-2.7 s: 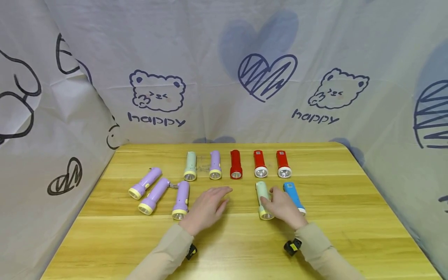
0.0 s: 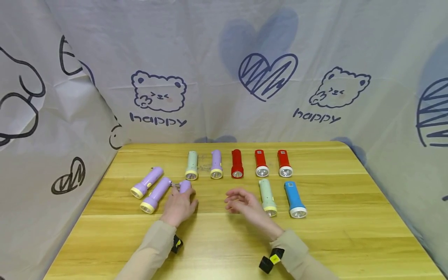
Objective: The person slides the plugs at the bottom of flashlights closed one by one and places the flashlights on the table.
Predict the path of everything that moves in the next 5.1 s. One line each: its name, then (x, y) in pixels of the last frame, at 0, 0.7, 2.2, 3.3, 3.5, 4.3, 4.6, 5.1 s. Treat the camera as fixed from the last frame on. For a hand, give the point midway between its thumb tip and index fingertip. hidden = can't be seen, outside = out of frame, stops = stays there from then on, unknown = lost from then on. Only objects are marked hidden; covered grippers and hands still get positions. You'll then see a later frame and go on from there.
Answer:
purple flashlight with yellow rim: (183, 196) (198, 198) (223, 196) (225, 195) stops
left hand: (195, 193) (205, 190) (225, 193) stops
right hand: (226, 195) (230, 197) (233, 185) stops

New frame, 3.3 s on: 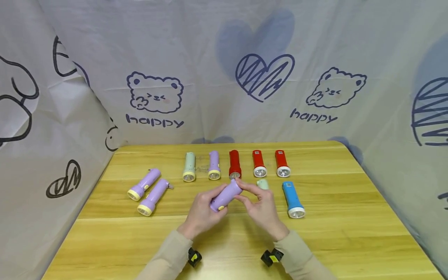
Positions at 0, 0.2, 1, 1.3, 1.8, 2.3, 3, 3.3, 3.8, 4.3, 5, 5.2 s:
purple flashlight with yellow rim: (223, 197) (224, 196) (226, 196) (226, 196) (225, 197) (226, 197) (227, 199) (227, 198) (229, 200) (234, 203) (238, 211) (238, 212)
left hand: (225, 193) (226, 193) (227, 191) (227, 192) (225, 193) (227, 193) (228, 195) (228, 195) (231, 196) (236, 199) (240, 206) (240, 208)
right hand: (233, 187) (234, 186) (236, 185) (236, 186) (235, 187) (234, 189) (236, 190) (237, 190) (239, 189) (244, 187) (241, 189) (241, 190)

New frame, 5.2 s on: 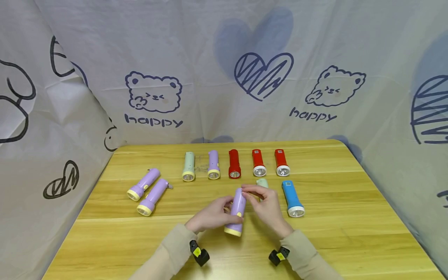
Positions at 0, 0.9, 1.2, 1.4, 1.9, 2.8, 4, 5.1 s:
purple flashlight with yellow rim: (237, 212) (236, 206) (237, 203) (242, 202) (238, 203) (237, 198) stops
left hand: (240, 207) (236, 203) (237, 200) (237, 203) (236, 201) (238, 196) (181, 178) (168, 192)
right hand: (240, 189) (257, 190) (259, 191) (259, 192) (261, 194) (259, 193) (219, 188) (195, 192)

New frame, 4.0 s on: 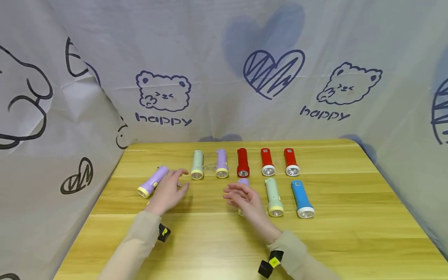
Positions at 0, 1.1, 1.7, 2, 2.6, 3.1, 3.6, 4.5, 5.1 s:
purple flashlight with yellow rim: hidden (165, 192) (168, 194) (174, 197) (187, 193) (205, 192) (218, 193) (229, 200) (229, 195)
left hand: (189, 176) (176, 190) (179, 192) (183, 189) (192, 187) (211, 187) (223, 191) (234, 197) (232, 192)
right hand: (227, 187) (203, 190) (205, 194) (207, 197) (216, 192) (231, 181) (236, 181) stops

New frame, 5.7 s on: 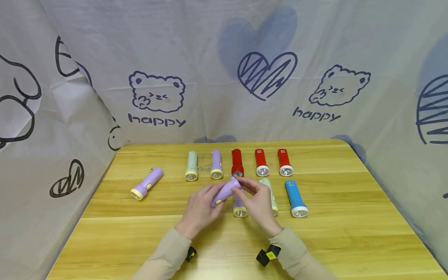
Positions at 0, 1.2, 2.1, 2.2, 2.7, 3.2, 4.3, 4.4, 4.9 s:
purple flashlight with yellow rim: (223, 194) (225, 192) (223, 193) (223, 193) (225, 193) (225, 195) (225, 198) (225, 198) (224, 205)
left hand: (223, 190) (224, 187) (223, 189) (222, 189) (224, 189) (227, 190) (226, 193) (226, 193) (226, 202)
right hand: (231, 181) (233, 181) (231, 183) (231, 183) (232, 183) (234, 184) (236, 187) (236, 188) (236, 192)

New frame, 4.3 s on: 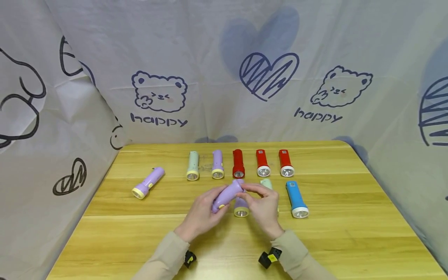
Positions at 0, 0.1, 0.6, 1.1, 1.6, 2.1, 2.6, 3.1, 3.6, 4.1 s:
purple flashlight with yellow rim: (225, 198) (226, 198) (225, 205) (225, 206) (219, 192) (212, 195) (216, 197) stops
left hand: (227, 193) (227, 193) (227, 202) (227, 204) (220, 190) (214, 194) (216, 197) stops
right hand: (237, 187) (237, 188) (237, 192) (237, 190) (247, 184) (251, 187) (250, 189) (250, 190) stops

